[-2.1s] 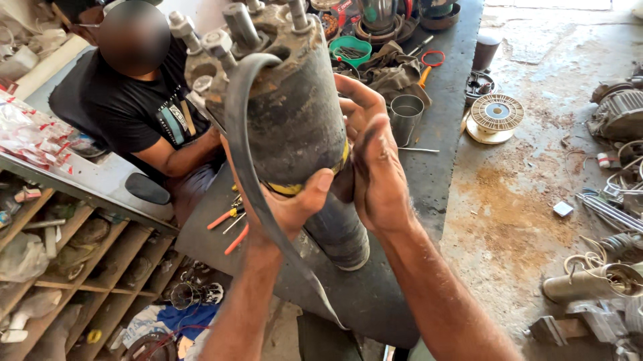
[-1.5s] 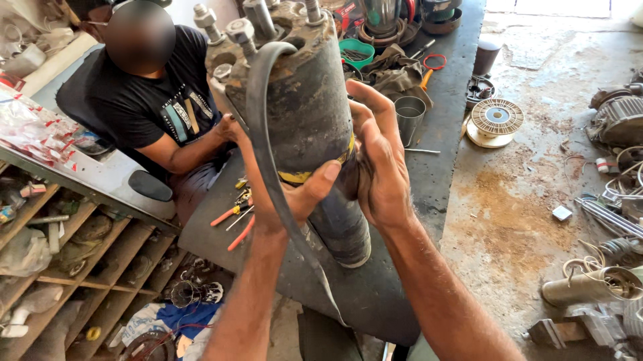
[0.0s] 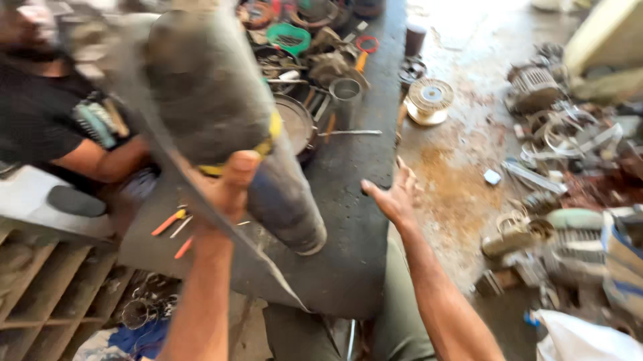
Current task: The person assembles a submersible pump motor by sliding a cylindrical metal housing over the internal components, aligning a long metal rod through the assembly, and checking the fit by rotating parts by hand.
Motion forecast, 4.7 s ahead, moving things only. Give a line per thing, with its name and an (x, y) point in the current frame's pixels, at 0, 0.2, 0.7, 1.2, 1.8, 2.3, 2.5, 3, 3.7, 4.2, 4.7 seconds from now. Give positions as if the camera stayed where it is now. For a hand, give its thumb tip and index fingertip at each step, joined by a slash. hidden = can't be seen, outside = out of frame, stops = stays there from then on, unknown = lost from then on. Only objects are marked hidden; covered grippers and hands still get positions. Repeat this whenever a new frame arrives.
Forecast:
cylindrical submersible pump motor with yellow band and cable: (236, 140) (242, 147) (235, 142) (240, 144) (239, 144) (243, 141) (246, 140) (242, 144) (247, 147) (244, 146) (250, 146)
left hand: (250, 164)/(182, 113) (269, 156)/(173, 95) (265, 156)/(185, 89) (279, 162)/(190, 90) (245, 154)/(192, 92) (246, 154)/(192, 89) (247, 154)/(189, 87) (250, 165)/(190, 89) (255, 166)/(197, 98) stops
right hand: (367, 186)/(403, 158) (373, 168)/(405, 146) (236, 153)/(285, 48) (250, 138)/(297, 24) (256, 161)/(294, 53) (262, 167)/(296, 65) (269, 163)/(295, 60) (269, 152)/(300, 56) (280, 125)/(291, 48) (269, 139)/(282, 55) (303, 99)/(295, 55)

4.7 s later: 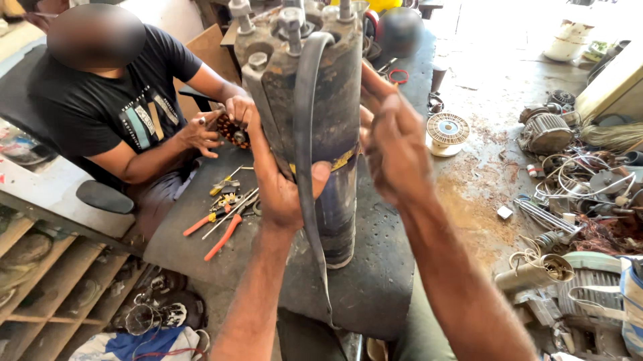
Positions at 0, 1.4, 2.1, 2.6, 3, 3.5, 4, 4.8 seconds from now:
cylindrical submersible pump motor with yellow band and cable: (313, 145) (306, 148) (302, 152) (306, 149) (294, 151) (301, 156) (305, 145) (297, 150)
left hand: (324, 165)/(264, 100) (313, 181)/(255, 117) (308, 183)/(265, 131) (308, 180)/(246, 126) (298, 183)/(248, 135) (303, 183)/(249, 124) (305, 183)/(247, 132) (297, 188)/(245, 128)
right hand: (376, 103)/(362, 63) (335, 166)/(363, 104) (374, 163)/(387, 123) (394, 194)/(399, 170) (389, 227)/(393, 205) (398, 199)/(406, 165) (320, 212)/(357, 130) (321, 212)/(344, 138)

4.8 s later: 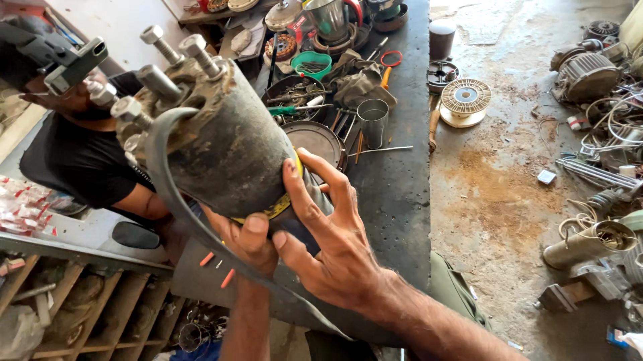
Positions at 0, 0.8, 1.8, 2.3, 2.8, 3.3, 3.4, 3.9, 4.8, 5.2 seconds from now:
cylindrical submersible pump motor with yellow band and cable: (251, 180) (263, 180) (258, 186) (267, 185) (267, 187) (249, 181) (247, 176) (261, 178) (247, 209) (241, 207)
left hand: (255, 219)/(207, 162) (264, 215)/(214, 156) (264, 219)/(214, 168) (265, 228)/(225, 186) (248, 236)/(226, 195) (234, 236)/(229, 188) (233, 237)/(231, 188) (257, 236)/(236, 184) (241, 263)/(214, 228) (233, 268)/(208, 234)
right hand: (283, 239)/(286, 167) (287, 183)/(277, 98) (305, 153)/(272, 112) (319, 143)/(278, 118) (335, 120)/(288, 118) (307, 215)/(320, 147) (307, 214)/(319, 154) (315, 208)/(321, 131) (306, 141)/(262, 137) (310, 144)/(268, 135)

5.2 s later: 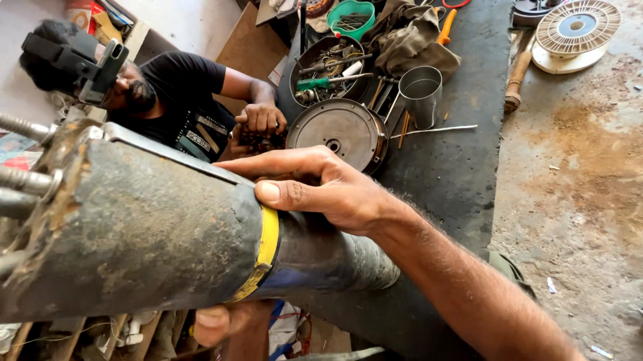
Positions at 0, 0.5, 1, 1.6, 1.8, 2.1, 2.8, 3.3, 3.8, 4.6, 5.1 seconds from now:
cylindrical submersible pump motor with yellow band and cable: (216, 246) (205, 248) (213, 229) (201, 233) (200, 229) (200, 233) (220, 234) (206, 223) (223, 232) (208, 227) (179, 270)
left hand: (226, 298)/(205, 256) (224, 290)/(207, 255) (233, 275)/(224, 246) (223, 275)/(193, 215) (217, 278)/(184, 209) (210, 279)/(178, 203) (213, 277)/(180, 197) (191, 275)/(158, 201) (224, 274)/(190, 190) (221, 271)/(109, 240) (204, 326)/(132, 192)
right hand: (266, 192)/(229, 170) (276, 241)/(246, 180) (231, 319)/(244, 217) (215, 296)/(225, 236) (221, 289)/(225, 240) (222, 291)/(228, 239) (238, 236)/(231, 161) (317, 195)/(305, 147) (408, 235)/(404, 214) (289, 210)/(270, 158) (182, 289)/(208, 232)

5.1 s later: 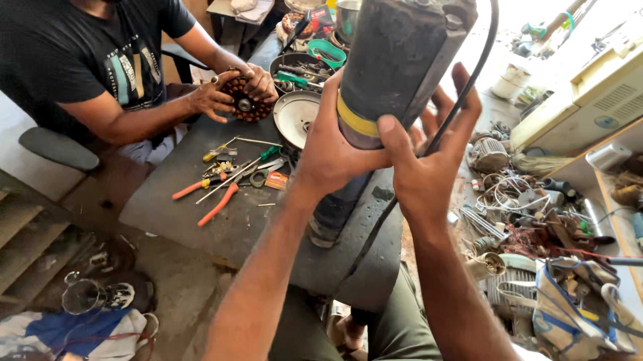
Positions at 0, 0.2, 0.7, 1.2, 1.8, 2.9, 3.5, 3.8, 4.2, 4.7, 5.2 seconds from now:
cylindrical submersible pump motor with yellow band and cable: (374, 120) (372, 121) (367, 121) (368, 110) (370, 107) (359, 115) (358, 115) (361, 122) (360, 130) (354, 152) (385, 143)
left hand: (402, 151)/(353, 61) (398, 152)/(349, 66) (395, 154)/(345, 67) (409, 122)/(327, 68) (384, 130)/(329, 65) (349, 112)/(345, 63) (323, 76)/(349, 64) (326, 82)/(338, 57) (344, 171)/(333, 139) (346, 249)/(312, 225) (347, 261)/(315, 239)
right hand: (392, 125)/(463, 81) (388, 126)/(469, 81) (377, 129)/(459, 75) (364, 122)/(431, 35) (381, 113)/(447, 29) (374, 108)/(442, 33) (387, 104)/(436, 42) (388, 115)/(419, 65) (382, 162)/(376, 132) (376, 223)/(359, 198) (345, 253)/(360, 210)

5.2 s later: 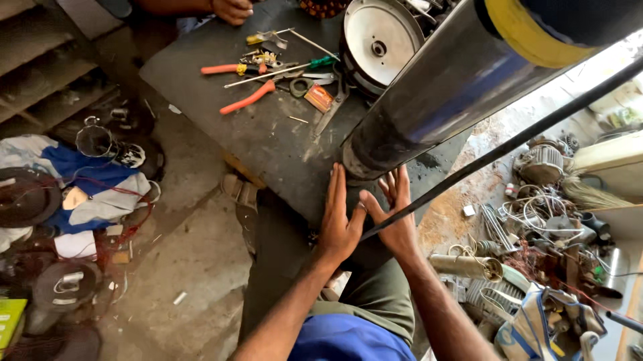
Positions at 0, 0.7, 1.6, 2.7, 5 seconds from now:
cylindrical submersible pump motor with yellow band and cable: (482, 70) (482, 70) (482, 70) (433, 130) (414, 119)
left hand: (362, 203)/(339, 168) (347, 185)/(343, 153) (384, 152)/(369, 94) (505, 142)/(455, 68) (507, 113)/(503, 93)
right hand: (363, 195)/(400, 158) (352, 175)/(400, 156) (441, 164)/(463, 160) (394, 276)/(408, 257) (357, 191)/(422, 150)

